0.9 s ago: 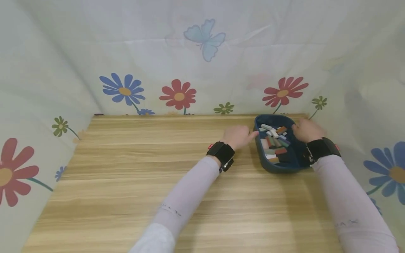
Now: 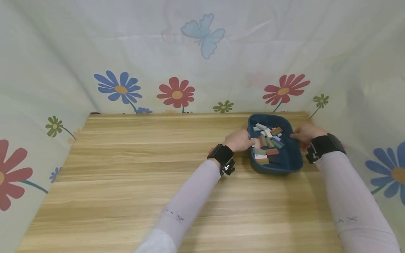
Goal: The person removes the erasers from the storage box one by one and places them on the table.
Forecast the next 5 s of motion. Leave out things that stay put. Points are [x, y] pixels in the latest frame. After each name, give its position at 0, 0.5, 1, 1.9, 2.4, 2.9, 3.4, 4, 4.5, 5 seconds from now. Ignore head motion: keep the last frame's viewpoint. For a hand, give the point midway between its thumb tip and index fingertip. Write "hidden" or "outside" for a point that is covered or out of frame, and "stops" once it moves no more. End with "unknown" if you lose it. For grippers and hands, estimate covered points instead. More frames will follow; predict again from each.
dark blue storage box: [275, 143] [256, 143] [237, 142] [215, 142] [207, 143] [202, 143] stops
left hand: [251, 143] [232, 143] [214, 143] [195, 144] [188, 145] [182, 146] stops
right hand: [294, 139] [275, 139] [257, 136] [237, 135] [230, 137] [224, 137] [223, 136] [210, 126] [201, 127] [197, 123]

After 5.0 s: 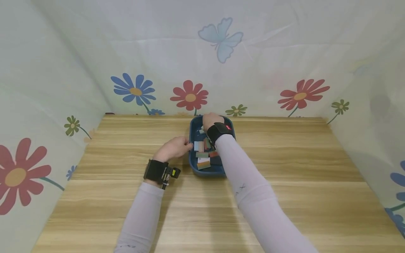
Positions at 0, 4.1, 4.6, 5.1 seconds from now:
right hand: [209, 125] [308, 132] [268, 104] [228, 108]

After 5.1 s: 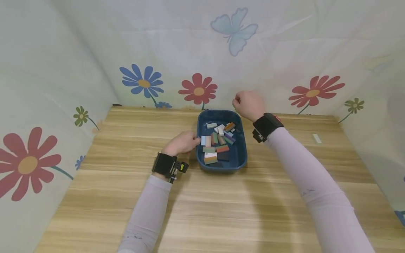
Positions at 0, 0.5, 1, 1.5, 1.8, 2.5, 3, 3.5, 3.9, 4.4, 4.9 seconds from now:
slim white eraser: [220, 130] hidden hidden hidden hidden hidden hidden [290, 125] [293, 131] hidden hidden
right hand: [237, 104] [223, 128] [221, 132] [222, 132] [220, 132] [222, 122] [264, 103] [291, 124] [295, 131] [297, 135] [294, 136]

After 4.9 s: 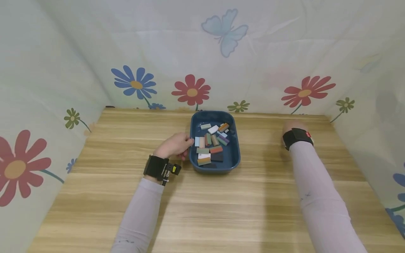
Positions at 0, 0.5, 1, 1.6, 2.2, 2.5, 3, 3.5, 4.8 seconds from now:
orange and blue eraser: [223, 127] [223, 127] [223, 127] [222, 128] [221, 129] [220, 130] [220, 129] [220, 129] [295, 147]
right hand: [288, 136] [291, 139] [278, 118] [222, 128] [225, 131] [225, 131] [225, 130] [224, 131] [294, 151]

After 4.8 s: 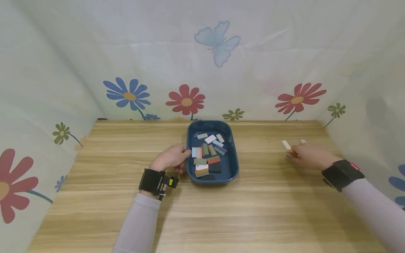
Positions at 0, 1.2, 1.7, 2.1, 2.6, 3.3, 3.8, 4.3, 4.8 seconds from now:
orange and blue eraser: [291, 153] [297, 159] stops
green and purple eraser: [220, 150] [220, 150] [220, 150] [220, 150] hidden hidden hidden [229, 130] [269, 123]
right hand: [291, 157] [293, 149] [246, 143] [222, 150] [222, 147] [218, 147] [218, 147] [231, 131] [269, 125]

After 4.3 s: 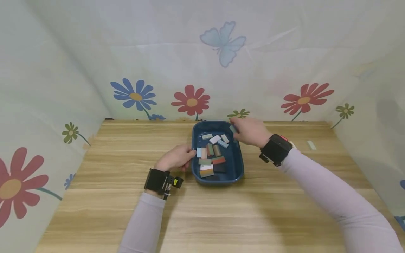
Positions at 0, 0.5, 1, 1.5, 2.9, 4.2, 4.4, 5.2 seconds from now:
green and purple eraser: [234, 130] [274, 124] [283, 127] hidden [283, 133] stops
right hand: [236, 132] [275, 126] [284, 131] [282, 132] [232, 130] [214, 137] [213, 137] [215, 128]

